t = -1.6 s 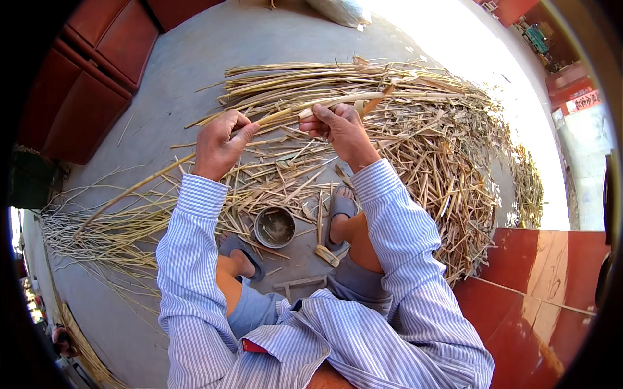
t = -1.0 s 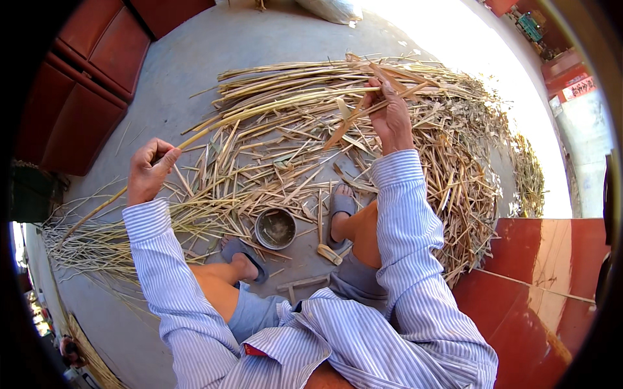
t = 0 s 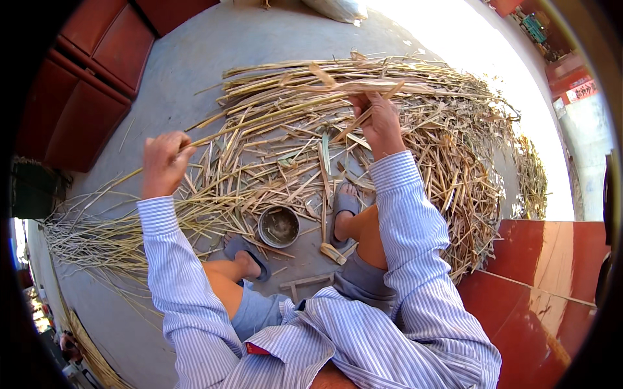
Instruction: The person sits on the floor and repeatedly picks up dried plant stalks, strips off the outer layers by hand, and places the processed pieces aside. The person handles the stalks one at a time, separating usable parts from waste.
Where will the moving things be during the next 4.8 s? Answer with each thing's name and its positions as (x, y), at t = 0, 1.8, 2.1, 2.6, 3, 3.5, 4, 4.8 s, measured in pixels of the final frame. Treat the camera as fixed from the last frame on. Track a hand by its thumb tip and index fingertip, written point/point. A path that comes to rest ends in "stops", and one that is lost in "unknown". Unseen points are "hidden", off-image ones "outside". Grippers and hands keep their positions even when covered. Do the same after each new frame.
thin dried stalk: (219, 135) (237, 131) (237, 147) (232, 155) (236, 144) (239, 149) (206, 165) (225, 167)
left hand: (197, 147)/(191, 142) (227, 144)/(219, 141) (224, 155)/(217, 156) (217, 167)/(210, 168) (230, 152)/(221, 153) (232, 158)/(222, 159) (199, 178)/(189, 178) (225, 175)/(216, 173)
right hand: (369, 87)/(361, 89) (343, 84)/(336, 91) (366, 80)/(360, 83) (361, 87)/(368, 96) (343, 92)/(335, 93) (322, 89)/(313, 91) (343, 79)/(337, 87) (344, 77)/(335, 80)

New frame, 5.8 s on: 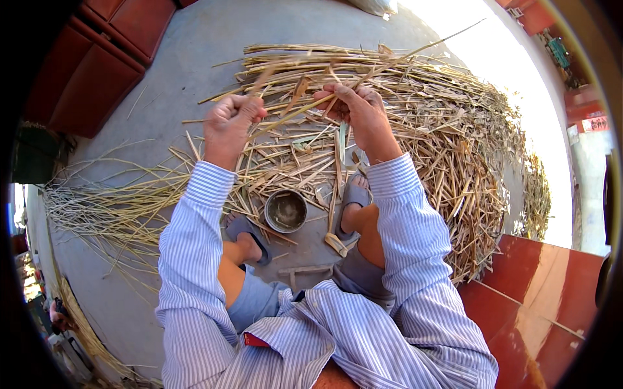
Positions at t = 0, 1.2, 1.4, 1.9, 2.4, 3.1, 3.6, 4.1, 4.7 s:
thin dried stalk: (268, 126) (294, 108) (286, 94) (303, 116) (278, 109) (280, 106) (265, 115) (286, 107) (281, 122)
left hand: (258, 100)/(256, 104) (297, 109)/(291, 107) (285, 97)/(280, 98) (301, 118)/(296, 122) (269, 100)/(265, 106) (288, 113)/(281, 107) (251, 101)/(240, 101) (280, 112)/(274, 109) (273, 120)/(269, 122)
right hand: (342, 82)/(328, 86) (321, 94)/(319, 105) (304, 124)/(308, 122) (346, 79)/(340, 85) (346, 78)/(339, 87) (331, 79)/(324, 88) (365, 71)/(356, 76) (311, 97)/(304, 105) (293, 117)/(287, 120)

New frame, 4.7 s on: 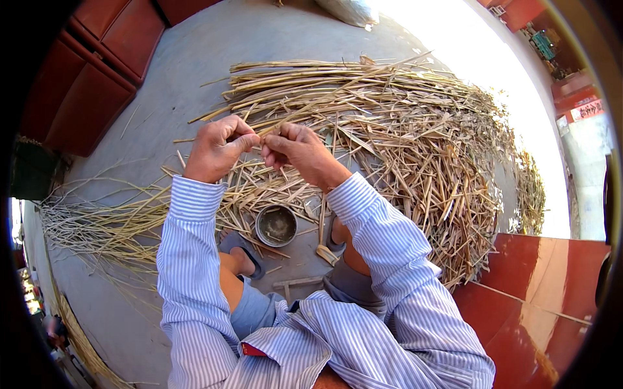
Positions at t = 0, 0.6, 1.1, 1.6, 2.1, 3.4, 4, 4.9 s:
thin dried stalk: (261, 140) (267, 124) (267, 130) (248, 133) (279, 129) (265, 129) (279, 123) (271, 110)
left hand: (253, 139)/(249, 141) (261, 135)/(255, 132) (268, 141)/(256, 140) (243, 143)/(238, 142) (278, 138)/(276, 142) (248, 119)/(247, 123) (278, 129)/(271, 134) (262, 118)/(254, 118)
right hand: (272, 135)/(267, 138) (288, 107)/(280, 106) (291, 103)/(287, 110) (328, 88)/(319, 95) (319, 96)/(311, 101) (347, 88)/(343, 91) (357, 86)/(351, 88) (352, 87)/(349, 90)

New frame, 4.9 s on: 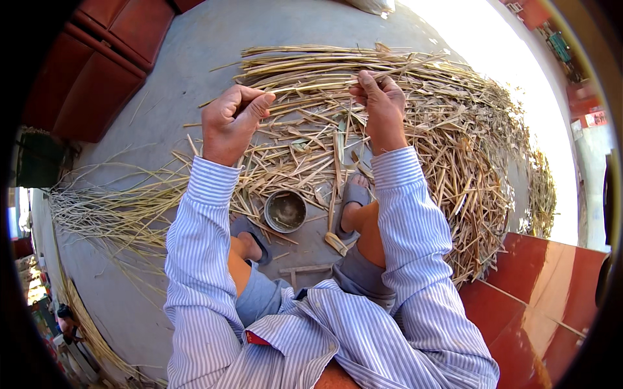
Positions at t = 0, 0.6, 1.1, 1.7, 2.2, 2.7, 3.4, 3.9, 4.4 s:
thin dried stalk: (282, 92) (284, 102) (299, 110) (270, 130) (209, 164) (189, 181) (152, 229) hidden hidden
left hand: (272, 100)/(263, 100) (288, 116)/(274, 115) (284, 108)/(269, 110) (279, 120)/(271, 119) (220, 166)/(216, 158) (207, 169)/(205, 163) (153, 230)/(154, 232) (212, 170)/(206, 171) (235, 186)/(231, 176)
right hand: (367, 72)/(363, 75) (338, 83)/(337, 72) (338, 103)/(338, 101) (290, 110)/(287, 113) (371, 77)/(365, 79) (379, 95)/(375, 101) (317, 137)/(320, 136) (307, 159)/(302, 156) (292, 220)/(290, 218)

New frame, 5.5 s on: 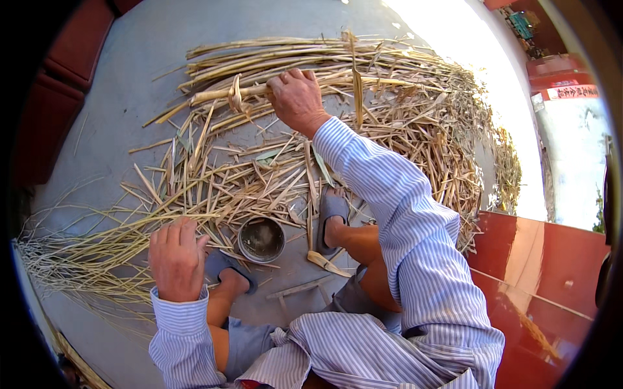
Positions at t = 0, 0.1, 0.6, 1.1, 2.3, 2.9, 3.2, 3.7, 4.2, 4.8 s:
thick yellow dried stalk: (336, 82) (370, 59) (415, 121) (386, 104) (340, 120) (319, 115) (330, 110) (354, 100) (298, 114) (269, 126)
left hand: (201, 241)/(192, 222) (200, 228)/(189, 209) (272, 153)/(256, 142) (265, 137)/(249, 132) (249, 126)/(226, 140) (261, 144)/(234, 139) (255, 149)/(228, 154) (244, 129)/(219, 133) (249, 152)/(227, 134) (195, 156)/(177, 165)
right hand: (271, 94)/(273, 86) (280, 68)/(285, 59) (293, 145)/(294, 129) (369, 99)/(362, 105) (327, 111)/(323, 102) (311, 103)/(302, 102) (348, 91)/(335, 93) (406, 107)/(398, 109) (329, 95)/(321, 102) (358, 89)/(347, 83)

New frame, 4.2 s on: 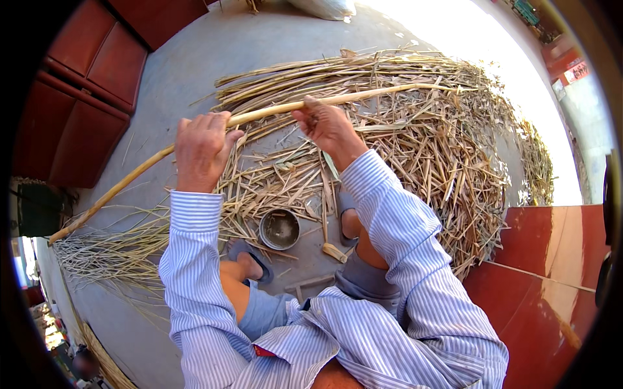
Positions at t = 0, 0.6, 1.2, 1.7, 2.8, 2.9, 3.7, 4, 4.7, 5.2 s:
thick yellow dried stalk: (277, 109) (262, 119) (249, 122) (244, 126) (229, 132) (229, 130) (241, 134) (220, 145) (243, 143) (239, 148)
left hand: (240, 128)/(228, 119) (214, 137)/(204, 144) (228, 137)/(215, 136) (220, 142)/(209, 144) (185, 158)/(179, 163) (188, 157)/(181, 162) (235, 142)/(227, 137) (212, 159)/(204, 156) (246, 149)/(232, 152) (239, 159)/(221, 169)
right hand: (307, 97)/(304, 103) (325, 88)/(320, 86) (363, 79)/(352, 81) (337, 85)/(326, 86) (373, 79)/(360, 79) (360, 76)/(347, 75) (305, 89)/(298, 96) (357, 72)/(352, 77) (316, 80)/(309, 80) (297, 88)/(295, 95)

